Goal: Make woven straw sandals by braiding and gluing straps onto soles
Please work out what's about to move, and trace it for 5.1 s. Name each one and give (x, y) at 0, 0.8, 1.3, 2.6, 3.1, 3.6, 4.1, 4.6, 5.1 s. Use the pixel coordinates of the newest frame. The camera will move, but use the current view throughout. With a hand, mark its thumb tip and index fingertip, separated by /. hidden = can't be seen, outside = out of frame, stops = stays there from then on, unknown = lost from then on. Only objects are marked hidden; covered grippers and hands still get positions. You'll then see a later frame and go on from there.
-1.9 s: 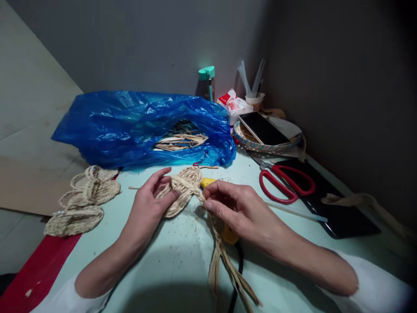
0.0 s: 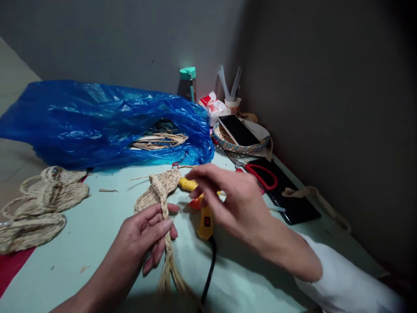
woven straw sandal: (158, 190) (149, 184) (148, 186) (148, 189) stops
straw braid with loose ends: (169, 256) (149, 256) (146, 267) (167, 259) (164, 256) (162, 256) (155, 256) stops
red-handled scissors: (255, 173) (255, 173) (255, 173) (210, 186) (193, 198) (186, 196) (188, 198) (184, 199) (181, 199)
yellow hot glue gun: (202, 198) (200, 194) (190, 204) stops
left hand: (176, 214)/(174, 214) (165, 211)/(161, 199) (163, 215)/(167, 208) (163, 209)/(173, 220) (162, 208)/(174, 216) (161, 209)/(174, 219) (161, 209)/(164, 231) (159, 207)/(171, 215) (160, 205)/(171, 216)
right hand: (202, 187)/(187, 184) (202, 212)/(200, 214) (231, 192)/(227, 183) (204, 211)/(203, 193) (190, 221)/(202, 214) (178, 220)/(195, 210) (189, 204)/(194, 207) (182, 212)/(193, 207) (172, 220)/(190, 208)

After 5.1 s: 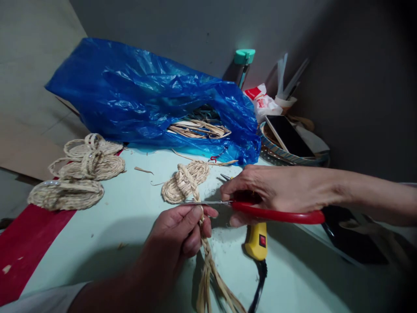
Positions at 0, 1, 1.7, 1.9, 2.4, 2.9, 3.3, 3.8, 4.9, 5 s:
woven straw sandal: (185, 181) (185, 181) (185, 182) (185, 182) (185, 182) (185, 182) (188, 182) (193, 192) (205, 206) (204, 205)
straw braid with loose ends: (208, 259) (200, 263) (204, 274) (205, 265) (256, 295) outside (286, 194) (282, 187) stops
red-handled scissors: (253, 210) (247, 213) (322, 197) (292, 199) (305, 202) stops
left hand: (208, 203)/(216, 216) (209, 206)/(212, 216) (224, 243)/(227, 214) (223, 228)/(220, 206) (258, 207)/(246, 187) (131, 141)/(129, 135) (193, 186)/(177, 184) (201, 197)/(193, 191) (215, 210)/(216, 190) (215, 210)/(214, 188)
right hand: (231, 227)/(248, 218) (227, 214)/(246, 216) (313, 198)/(306, 194) (296, 205)/(292, 201) outside/(226, 272) unknown

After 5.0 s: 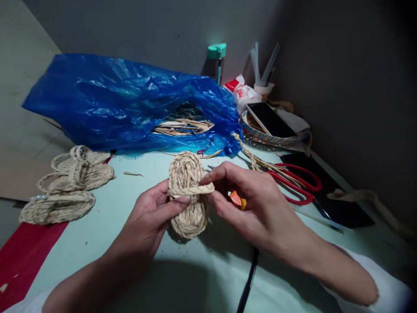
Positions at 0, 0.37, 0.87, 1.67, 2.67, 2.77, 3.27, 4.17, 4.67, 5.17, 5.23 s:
woven straw sandal: (187, 195) (183, 194) (175, 203) (183, 207) (180, 209) (180, 210) (172, 200) (187, 210) (182, 211) stops
left hand: (197, 197)/(197, 178) (197, 195)/(195, 180) (195, 198)/(190, 195) (202, 204)/(194, 180) (199, 196)/(199, 187) (197, 195)/(198, 188) (185, 189)/(182, 184) (202, 204)/(199, 193) (199, 205)/(194, 194) (198, 204)/(196, 193) (201, 207)/(196, 194)
right hand: (212, 193)/(205, 191) (211, 198)/(202, 204) (206, 205)/(196, 203) (210, 204)/(206, 208) (206, 199)/(197, 190) (206, 201)/(197, 190) (232, 199)/(243, 216) (206, 200)/(208, 199) (205, 207)/(204, 208) (209, 209)/(200, 214) (209, 208)/(199, 213)

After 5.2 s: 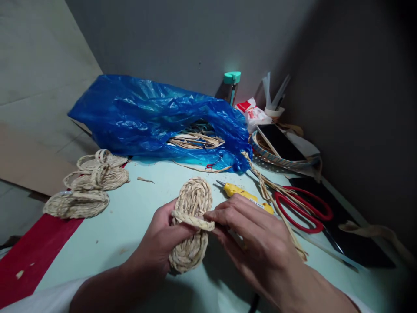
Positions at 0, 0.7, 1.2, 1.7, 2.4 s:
woven straw sandal: (191, 224) (187, 222) (190, 224) (184, 209) (191, 216)
left hand: (210, 221)/(205, 208) (201, 226)/(198, 217) (206, 225)/(204, 217) (194, 203)/(197, 199) (216, 219)/(202, 202)
right hand: (218, 223)/(209, 227) (201, 229)/(210, 229) (204, 226)/(212, 233) (218, 203)/(218, 204) (216, 219)/(214, 220)

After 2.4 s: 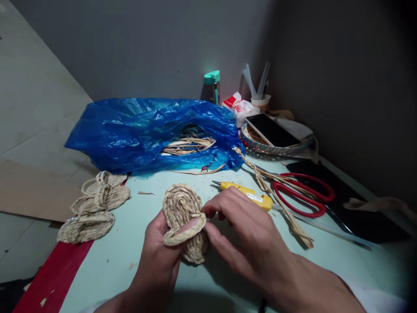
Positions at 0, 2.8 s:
left hand: (209, 221)/(197, 206) (182, 218)/(183, 215)
right hand: (210, 221)/(207, 223) (263, 205)/(259, 209)

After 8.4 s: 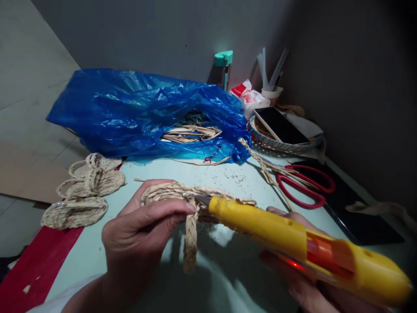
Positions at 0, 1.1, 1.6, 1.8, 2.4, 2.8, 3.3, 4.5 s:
woven straw sandal: (189, 204) (190, 210) (184, 208) (181, 208) (172, 205) (190, 217) (195, 221) (196, 228)
yellow hot glue gun: hidden (286, 203) (280, 183) (273, 182) (244, 198) (244, 193) stops

